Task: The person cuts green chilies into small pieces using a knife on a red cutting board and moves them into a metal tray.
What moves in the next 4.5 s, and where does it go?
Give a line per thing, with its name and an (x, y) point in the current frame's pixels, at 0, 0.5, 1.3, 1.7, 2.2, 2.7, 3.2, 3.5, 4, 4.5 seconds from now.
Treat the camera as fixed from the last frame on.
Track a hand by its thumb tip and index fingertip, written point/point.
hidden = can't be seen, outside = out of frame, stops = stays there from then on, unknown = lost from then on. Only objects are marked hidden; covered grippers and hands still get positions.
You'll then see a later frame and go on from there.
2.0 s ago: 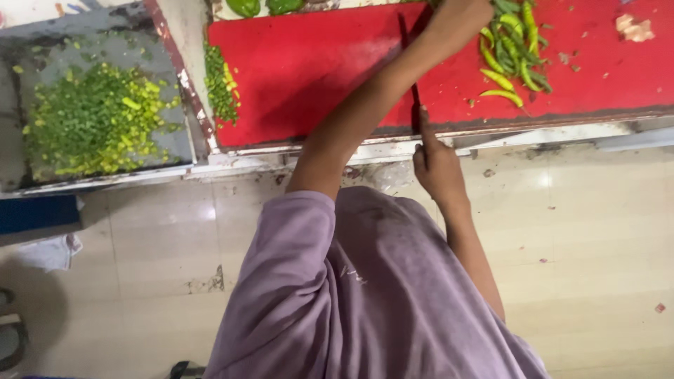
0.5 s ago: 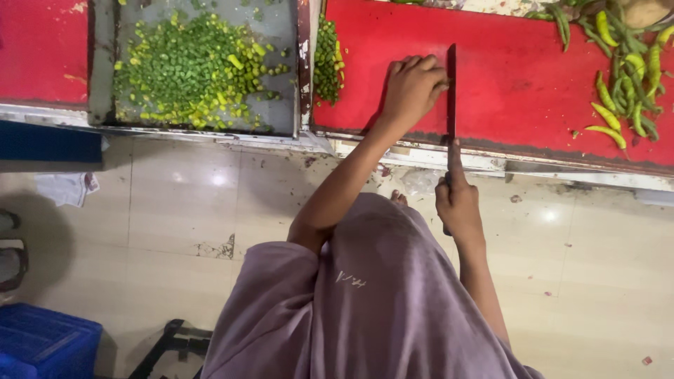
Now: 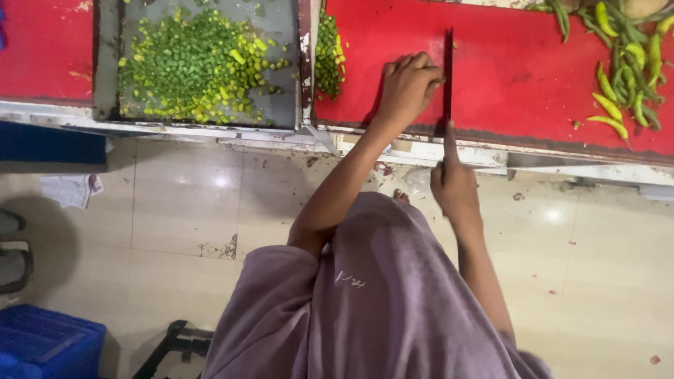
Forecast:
long dark-bladed knife: (449, 118) (447, 95) (438, 104) (434, 111) (432, 108) (428, 106) (427, 89) (424, 86) (422, 79) (424, 76)
green chili: (440, 80) (438, 81) (437, 78) (436, 81) (435, 76) (434, 71) (430, 71) (427, 76) (425, 80) (422, 80)
left hand: (433, 84)/(437, 84) (434, 83)/(436, 82) (429, 84)/(429, 81) (424, 84)/(426, 82) (421, 84)/(423, 81) (420, 84)/(420, 79) (416, 84)/(417, 81) stops
right hand: (440, 167)/(453, 120) (441, 143)/(453, 95) (434, 161)/(443, 113) (432, 164)/(439, 116) (432, 164)/(438, 114) (431, 161)/(434, 113) (431, 148)/(432, 101) (428, 142)/(431, 94) (427, 136)/(431, 87) (426, 134)/(428, 86)

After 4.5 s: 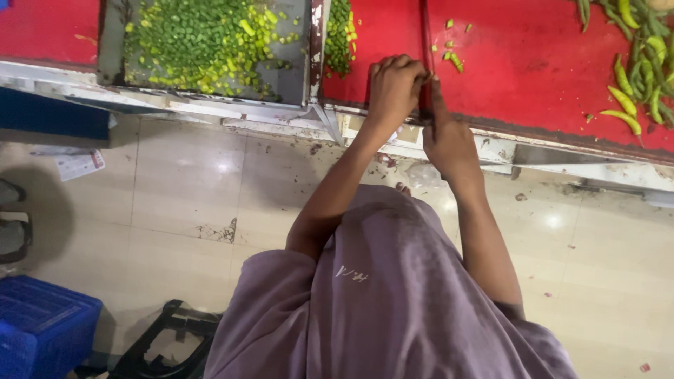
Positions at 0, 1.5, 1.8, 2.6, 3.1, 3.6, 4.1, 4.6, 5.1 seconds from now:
long dark-bladed knife: (432, 69) (424, 104) (428, 86) (430, 98) stops
left hand: (419, 79)/(422, 76) (417, 85)/(414, 73) (420, 91)/(418, 72) (420, 67)/(420, 64) (422, 66)/(420, 62) (424, 65)/(421, 58) (427, 68)/(420, 66) (419, 67)/(422, 64) (418, 66)/(421, 63)
right hand: (429, 130)/(435, 79) (421, 164)/(433, 116) (429, 141)/(436, 90) (432, 155)/(437, 104) (437, 154)/(440, 102) (437, 148)/(442, 100) (437, 154)/(441, 101) stops

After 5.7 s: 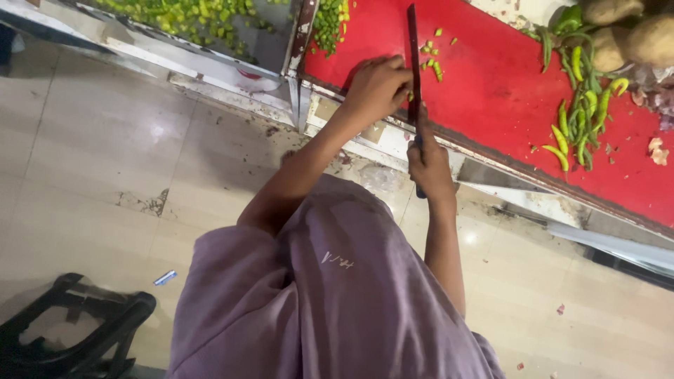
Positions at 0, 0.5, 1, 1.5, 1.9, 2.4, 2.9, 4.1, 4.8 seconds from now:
long dark-bladed knife: (417, 98) (483, 128) (473, 124) (413, 100) (401, 88) (536, 183) (525, 184) (443, 118) (428, 127)
green chili: (563, 119) (563, 119) (563, 119) (563, 119) (563, 119) (563, 119) (644, 162) (437, 95) (433, 81)
left hand: (405, 88)/(405, 85) (432, 100)/(429, 90) (413, 86)/(403, 80) (406, 136)/(393, 131) (386, 131)/(370, 129) (507, 170)/(500, 159) (631, 157)/(638, 158) (431, 94)/(430, 91) (421, 91)/(425, 89)
right hand: (417, 153)/(428, 107) (459, 178)/(485, 136) (448, 171)/(478, 130) (383, 147)/(395, 132) (381, 138)/(407, 99) (492, 218)/(538, 185) (479, 223)/(529, 192) (425, 172)/(448, 122) (410, 181)/(433, 134)

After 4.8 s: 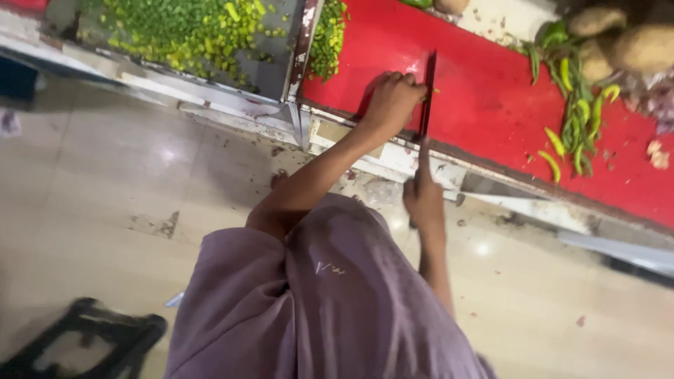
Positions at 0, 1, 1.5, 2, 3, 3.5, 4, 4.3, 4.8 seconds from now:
long dark-bladed knife: (425, 132) (425, 135) (424, 132) (422, 130) (425, 130) (424, 126) (418, 128) (436, 105) (396, 103)
left hand: (417, 100)/(420, 98) (416, 100)/(424, 97) (411, 97)/(417, 96) (413, 96)/(418, 95) (416, 98)/(421, 99) (411, 100)/(418, 98) (407, 101)/(413, 96) (394, 142)/(399, 139) (382, 137)/(390, 116)
right hand: (412, 183)/(430, 137) (413, 181)/(431, 138) (415, 180)/(428, 137) (413, 182)/(426, 139) (413, 183)/(427, 137) (414, 177)/(428, 129) (408, 180)/(424, 133) (423, 155)/(443, 110) (383, 146)/(402, 108)

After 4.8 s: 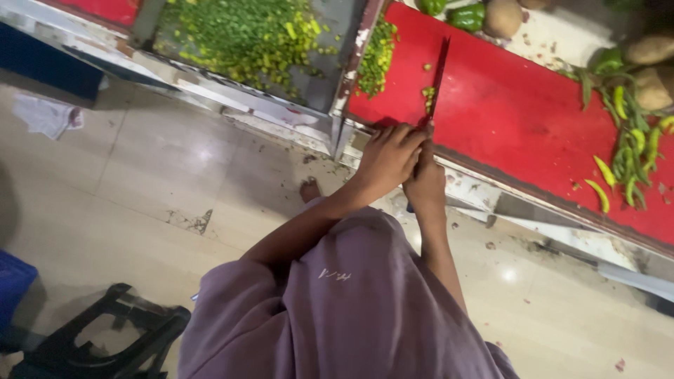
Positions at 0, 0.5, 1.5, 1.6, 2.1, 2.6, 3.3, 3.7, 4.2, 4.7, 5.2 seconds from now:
long dark-bladed knife: (431, 119) (417, 104) (553, 258) (562, 274) (587, 285) (502, 169) (477, 181) (470, 164) (467, 158) stops
curved light green chili: (599, 194) (599, 194) (599, 194) (599, 194) (541, 156) (492, 125) (484, 118) (477, 122) (472, 118) (467, 115) (475, 114)
left hand: (413, 151)/(423, 132) (396, 138)/(403, 117) (529, 226)/(550, 224) (594, 226)/(616, 221) (565, 170)/(568, 159) (466, 129)/(477, 109) (481, 119)/(483, 115) (472, 121)/(476, 120) (467, 121)/(470, 116) (465, 116)/(467, 114) (460, 115)/(467, 114)
right hand: (414, 161)/(436, 124) (404, 152)/(422, 109) (506, 286)/(552, 267) (516, 299)/(562, 283) (541, 307)/(585, 292) (481, 216)/(507, 179) (459, 218)/(483, 182) (450, 206)/(476, 168) (446, 204)/(473, 164) (443, 202)/(466, 162) (445, 202)/(467, 161)

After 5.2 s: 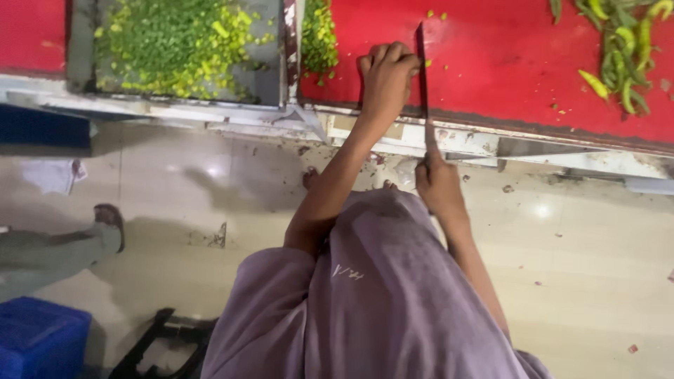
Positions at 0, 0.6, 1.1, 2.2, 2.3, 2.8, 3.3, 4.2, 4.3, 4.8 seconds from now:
long dark-bladed knife: (427, 114) (428, 80) (425, 75) (418, 83) (410, 98) (410, 95) (410, 88) (408, 103) (407, 103) (418, 94)
curved light green chili: (424, 63) (427, 64) (426, 66) (410, 71) (413, 66) (414, 63) (418, 68) (412, 74) (412, 76) (418, 70)
left hand: (411, 69)/(418, 66) (406, 77)/(418, 70) (407, 73)/(415, 70) (401, 74)/(399, 69) (394, 78)/(396, 69) (396, 81)/(399, 69) (400, 77)/(402, 72) (401, 82)/(399, 73) (401, 83)/(399, 75) (401, 90)/(396, 81)
right hand: (425, 164)/(433, 116) (428, 131)/(435, 86) (428, 127)/(435, 80) (418, 128)/(422, 78) (412, 146)/(416, 97) (408, 148)/(413, 103) (410, 137)/(415, 89) (410, 157)/(416, 112) (410, 157)/(416, 111) (417, 148)/(424, 103)

